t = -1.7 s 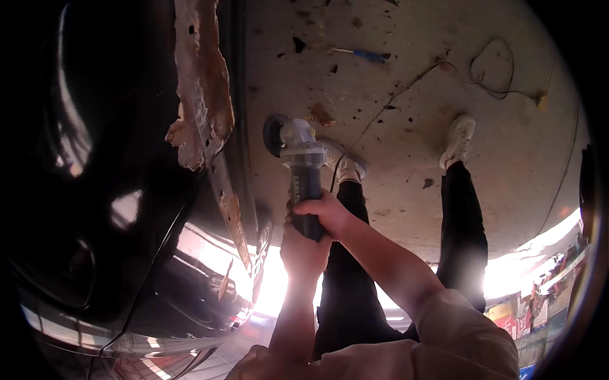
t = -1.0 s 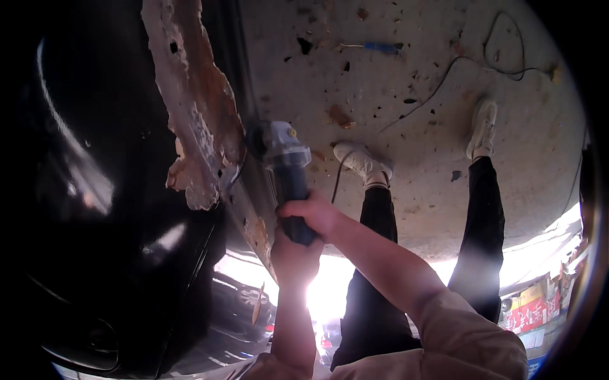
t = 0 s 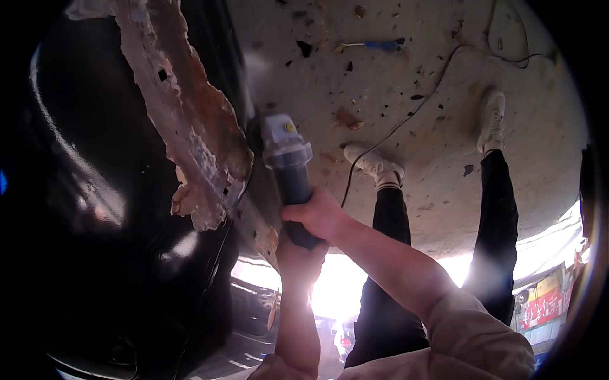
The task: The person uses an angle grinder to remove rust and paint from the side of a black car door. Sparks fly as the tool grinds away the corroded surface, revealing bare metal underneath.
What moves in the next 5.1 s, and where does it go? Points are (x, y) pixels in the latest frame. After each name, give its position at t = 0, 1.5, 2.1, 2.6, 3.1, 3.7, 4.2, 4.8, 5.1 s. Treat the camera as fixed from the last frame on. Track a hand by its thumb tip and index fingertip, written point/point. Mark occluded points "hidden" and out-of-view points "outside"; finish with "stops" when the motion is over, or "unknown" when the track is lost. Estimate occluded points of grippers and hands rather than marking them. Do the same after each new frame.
gray corded angle grinder: (291, 173) (283, 186) (280, 201) (270, 199) (275, 214) (278, 216) (280, 207) (278, 214) (278, 212)
left hand: (327, 238)/(307, 224) (316, 249)/(296, 236) (318, 267)/(296, 252) (312, 269)/(291, 252) (313, 275)/(291, 258) (314, 275)/(289, 256) (316, 276)/(291, 257) stops
right hand: (282, 213)/(287, 210) (278, 229)/(281, 223) (273, 249)/(276, 235) (266, 252)/(271, 238) (270, 258)/(274, 245) (275, 259)/(279, 241) (273, 261)/(277, 242) (272, 263)/(277, 246) (273, 262)/(279, 247)

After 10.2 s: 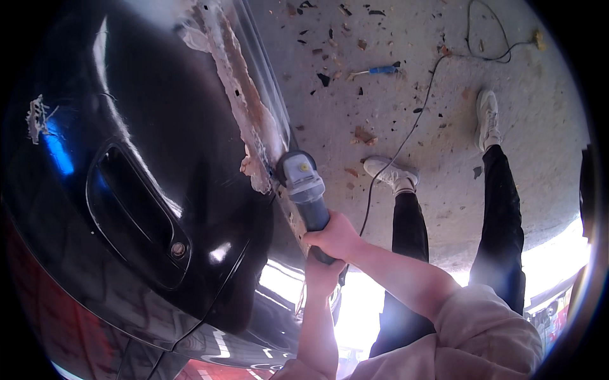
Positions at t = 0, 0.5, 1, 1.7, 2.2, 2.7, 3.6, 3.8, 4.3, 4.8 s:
gray corded angle grinder: (308, 200) (309, 189) (309, 187) (305, 186) (304, 183) (305, 184) (303, 175) (302, 175) (308, 178) (310, 169)
left hand: (343, 252)/(327, 235) (342, 245)/(324, 227) (341, 246)/(325, 229) (339, 240)/(326, 227) (340, 236)/(327, 223) (340, 236)/(326, 223) (336, 231)/(322, 217) (339, 229)/(324, 214) stops
right hand: (306, 234)/(315, 223) (305, 223)/(313, 215) (304, 222)/(312, 214) (302, 222)/(311, 213) (301, 217)/(309, 208) (301, 216)/(311, 208) (299, 210)/(308, 202) (298, 210)/(307, 202) (301, 211)/(310, 204) (300, 204)/(308, 198)

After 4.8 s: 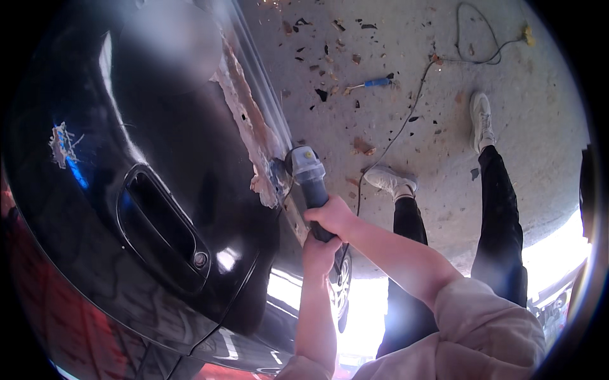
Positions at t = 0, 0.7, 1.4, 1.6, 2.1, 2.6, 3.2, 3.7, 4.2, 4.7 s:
gray corded angle grinder: (311, 185) (304, 184) (308, 174) (304, 170) (303, 177) (305, 180) (305, 173) (302, 177) (301, 180) (299, 171)
left hand: (342, 238)/(328, 223) (338, 236)/(324, 222) (336, 228)/(323, 215) (334, 226)/(323, 215) (336, 229)/(321, 216) (338, 229)/(323, 216) (336, 228)/(322, 215) (335, 228)/(323, 217) (336, 228)/(322, 217) (334, 224)/(317, 210)
right hand: (304, 218)/(311, 212) (300, 216)/(308, 208) (300, 204)/(307, 202) (299, 205)/(307, 201) (299, 208)/(307, 205) (300, 209)/(309, 206) (299, 206)/(307, 202) (299, 208)/(306, 206) (298, 211)/(305, 206) (293, 204)/(300, 199)

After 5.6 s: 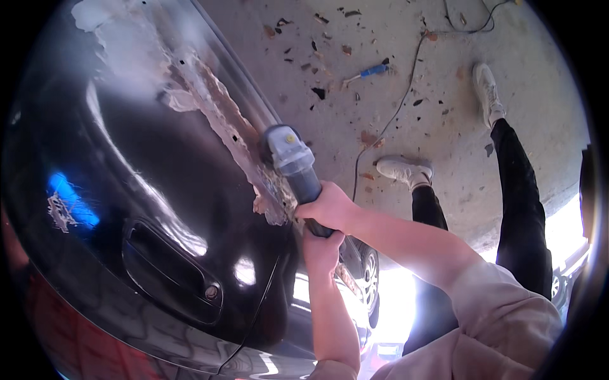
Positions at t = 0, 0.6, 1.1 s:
gray corded angle grinder: (298, 173) (294, 171) (323, 183)
left hand: (341, 221)/(325, 213) (340, 221)/(321, 208) (371, 236)/(342, 222)
right hand: (297, 209)/(305, 200) (294, 208)/(302, 199) (325, 226)/(328, 213)

